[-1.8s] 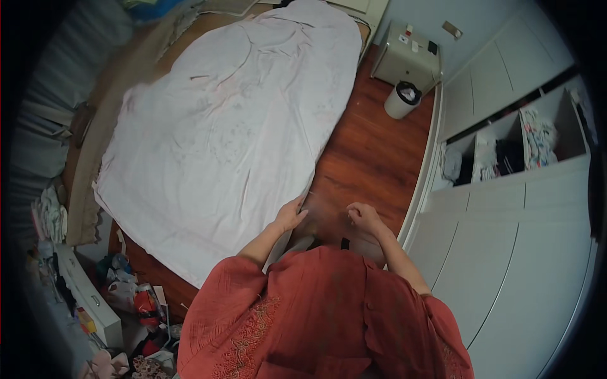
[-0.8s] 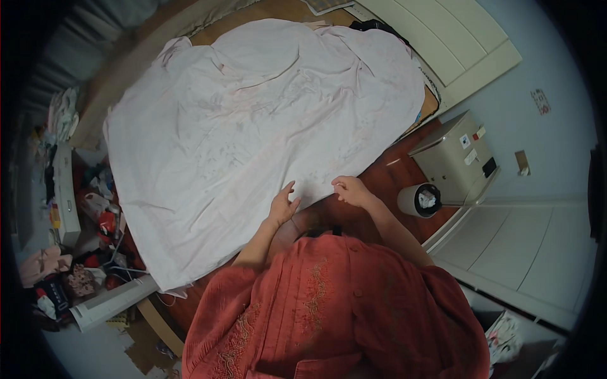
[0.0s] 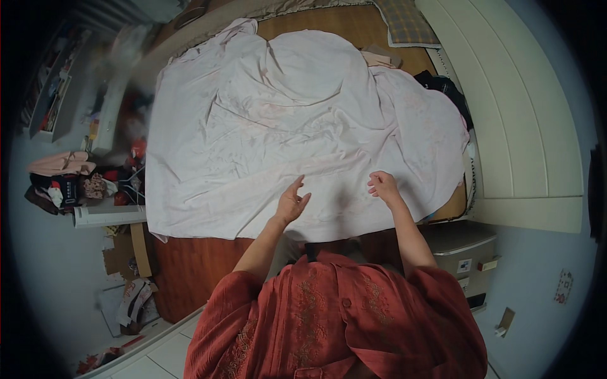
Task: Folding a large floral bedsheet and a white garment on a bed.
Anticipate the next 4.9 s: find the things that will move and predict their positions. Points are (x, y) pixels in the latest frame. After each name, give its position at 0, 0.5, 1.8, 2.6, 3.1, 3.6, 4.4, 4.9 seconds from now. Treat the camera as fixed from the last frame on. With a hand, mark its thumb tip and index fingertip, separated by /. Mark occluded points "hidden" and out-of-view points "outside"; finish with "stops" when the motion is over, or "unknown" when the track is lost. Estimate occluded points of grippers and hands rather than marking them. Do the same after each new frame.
pink and white floral bedsheet: (289, 142) (289, 142) (310, 149) (292, 160) (312, 133) (301, 143) (288, 157) (289, 158)
left hand: (311, 197)/(303, 175) (292, 158)/(281, 147) (353, 81)/(357, 80) (320, 69)/(314, 58) (326, 14)/(328, 18) (289, 64)/(293, 63) (299, 73)/(297, 69) (307, 75)/(306, 71)
right hand: (373, 177)/(370, 177) (404, 136)/(402, 133) (395, 102)/(399, 95) (378, 156)/(377, 151) (433, 106)/(431, 109) (422, 137)/(422, 137) (394, 161)/(395, 162) (370, 129)/(373, 130)

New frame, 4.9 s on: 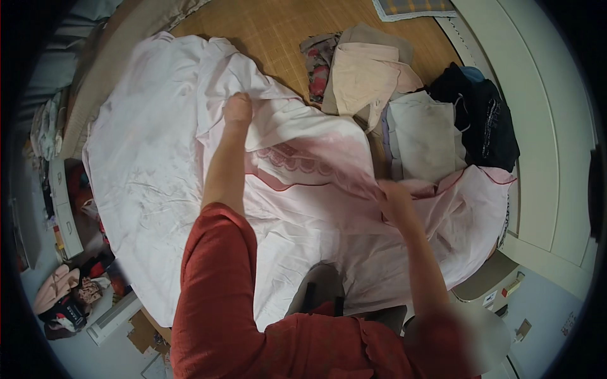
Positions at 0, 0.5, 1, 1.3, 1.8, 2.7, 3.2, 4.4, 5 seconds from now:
pink and white floral bedsheet: (266, 189) (245, 190) (240, 209) (248, 202) (243, 198) (233, 208) (242, 168) (289, 125) (332, 136)
left hand: (250, 102)/(246, 94) (104, 122)/(105, 125) (55, 156)/(63, 146) (162, 216)/(155, 209) (207, 179)/(206, 182) (186, 273)/(189, 281) unknown
right hand: (378, 190)/(382, 190) (410, 188)/(409, 181) (421, 209)/(417, 201) (417, 204)/(415, 200) (387, 193)/(391, 177) (351, 251)/(345, 249) (434, 133)/(428, 133) (444, 199)/(445, 186) (432, 167)/(443, 154)

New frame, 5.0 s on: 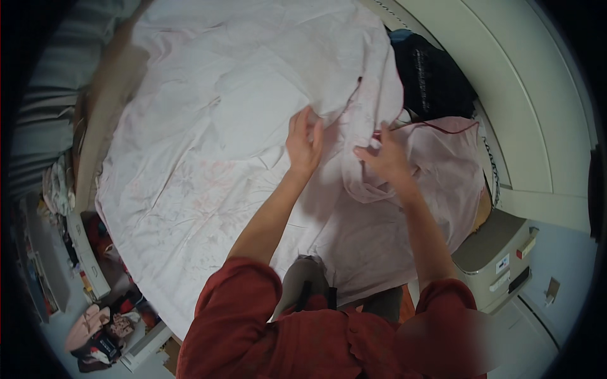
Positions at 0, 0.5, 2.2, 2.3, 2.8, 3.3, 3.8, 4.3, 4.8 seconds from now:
pink and white floral bedsheet: (266, 142) (308, 151) (284, 289) (278, 275) (275, 277) (289, 274) (301, 271) (303, 225) (241, 283)
left hand: (324, 125)/(311, 108) (367, 170)/(361, 141) (389, 325)/(390, 319) (374, 324)/(374, 319) (317, 351)/(317, 348) (294, 355)/(294, 353) (248, 333)/(248, 332) (202, 282)/(186, 285) (281, 337)/(272, 338)
right hand: (368, 140)/(381, 124) (467, 90)/(480, 81) (553, 270)/(548, 259) (546, 256)/(542, 251) (537, 255)/(540, 254) (519, 275)/(521, 273) (540, 213)/(543, 208) (461, 128)/(467, 108) (295, 296)/(282, 290)

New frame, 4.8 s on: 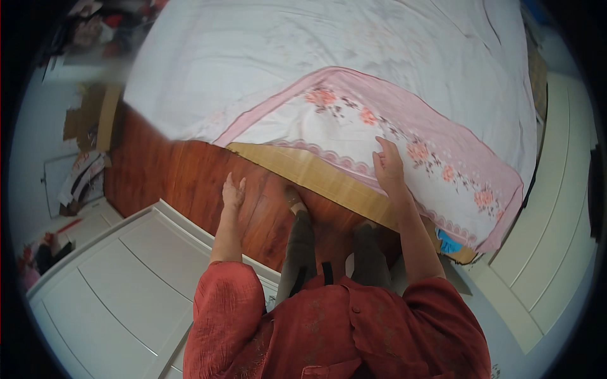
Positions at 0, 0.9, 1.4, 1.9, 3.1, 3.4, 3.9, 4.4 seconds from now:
pink and white floral bedsheet: (351, 90) (255, 55) (234, 67) (191, 58) (211, 43) (214, 42) (196, 47) (220, 39)
left hand: (243, 180)/(229, 171) (221, 175)/(231, 174) (209, 144)/(221, 138) (155, 124)/(163, 119) (137, 95)/(145, 101) (135, 97)/(138, 98) (116, 64)/(121, 64) (134, 85)/(144, 87)
right hand: (377, 155)/(378, 139) (241, 130)/(237, 127) (216, 139)/(214, 136) (188, 129)/(189, 127) (206, 71)/(211, 53) (207, 65)/(209, 58) outside/(236, 2) (193, 106)/(198, 97)

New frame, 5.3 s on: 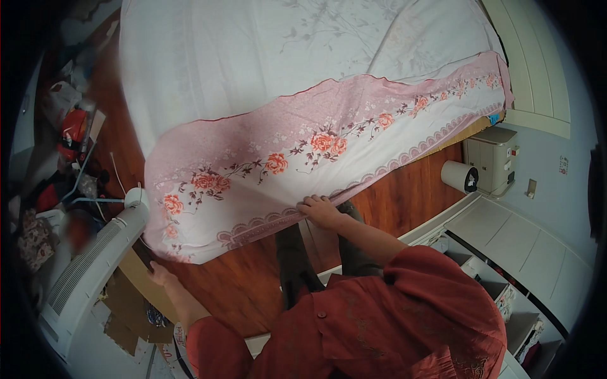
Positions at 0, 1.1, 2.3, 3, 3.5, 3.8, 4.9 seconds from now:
pink and white floral bedsheet: (289, 90) (379, 46) (447, 44) (475, 55) (478, 57) (470, 54) (483, 48)
left hand: (150, 262)/(146, 267) (346, 146)/(340, 123) (458, 128)/(456, 114) (456, 117)/(454, 114) (462, 121)/(458, 119) (471, 107)/(468, 103) (488, 56)/(486, 55)
right hand: (310, 215)/(302, 206) (431, 138)/(432, 128) (498, 126)/(495, 124) (507, 106)/(505, 107) (514, 102)/(514, 104) (507, 106)/(506, 108) (508, 104)/(506, 101)

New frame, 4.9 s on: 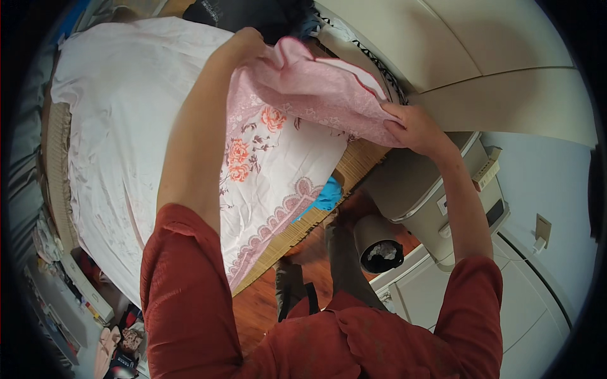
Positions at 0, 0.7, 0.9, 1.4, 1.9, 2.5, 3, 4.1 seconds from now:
pink and white floral bedsheet: (171, 142) (168, 138) (165, 134) (182, 136) (185, 152) (203, 170) (183, 226) (210, 207)
left hand: (261, 49)/(265, 44) (266, 49)/(268, 50) (276, 4)/(277, 1) (253, 39)/(236, 26) (245, 67)/(241, 66) (230, 218)/(210, 216) (229, 282)/(233, 283) (180, 228)/(169, 226)
right hand: (390, 122)/(386, 111) (408, 111)/(412, 113) (412, 104)/(416, 108) (427, 96)/(431, 85) (341, 56)/(344, 52) (374, 128)/(378, 130) (399, 112)/(400, 100) (425, 136)/(421, 126)

